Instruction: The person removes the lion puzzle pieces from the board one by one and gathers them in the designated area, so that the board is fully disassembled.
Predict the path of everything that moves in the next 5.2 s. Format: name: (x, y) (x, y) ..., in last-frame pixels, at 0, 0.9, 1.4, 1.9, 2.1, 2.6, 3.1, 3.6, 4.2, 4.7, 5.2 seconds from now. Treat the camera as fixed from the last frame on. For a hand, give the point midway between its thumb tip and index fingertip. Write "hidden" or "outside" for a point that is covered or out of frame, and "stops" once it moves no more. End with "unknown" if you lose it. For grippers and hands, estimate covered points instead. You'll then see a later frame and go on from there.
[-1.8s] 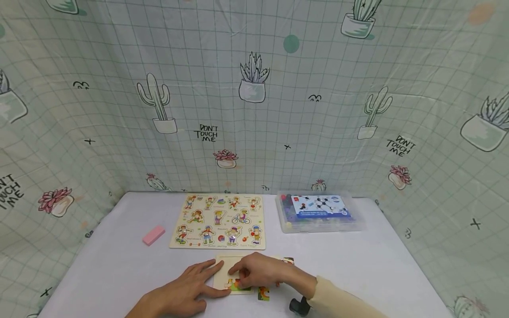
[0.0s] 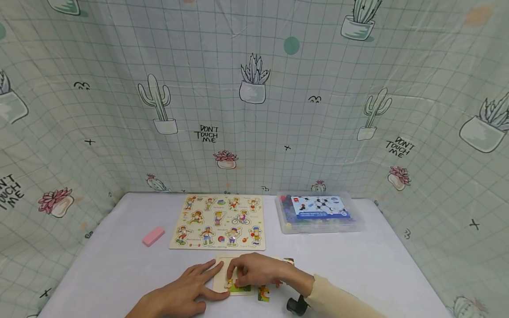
yellow and green lion puzzle edge piece: (233, 285) (235, 285) (236, 284) (246, 282) (263, 280) (279, 292) stops
right hand: (235, 280) (237, 277) (237, 276) (249, 272) (264, 271) (279, 283) (280, 285) (280, 286) (252, 281) stops

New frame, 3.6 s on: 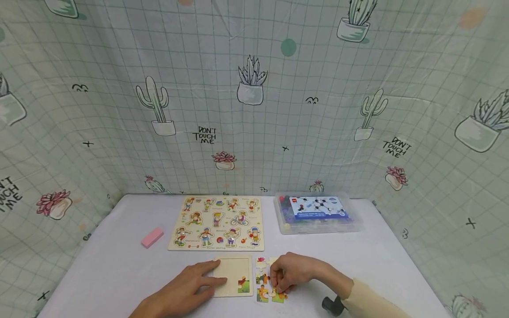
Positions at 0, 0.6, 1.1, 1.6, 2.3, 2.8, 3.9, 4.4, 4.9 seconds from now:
green and red lion puzzle corner piece: (244, 286) (244, 286) (244, 286) (244, 286) (243, 286) (243, 287) (292, 289) (295, 296) hidden
right hand: (278, 286) (250, 282) (248, 283) (247, 282) (246, 280) (246, 278) (293, 278) (297, 284) unknown

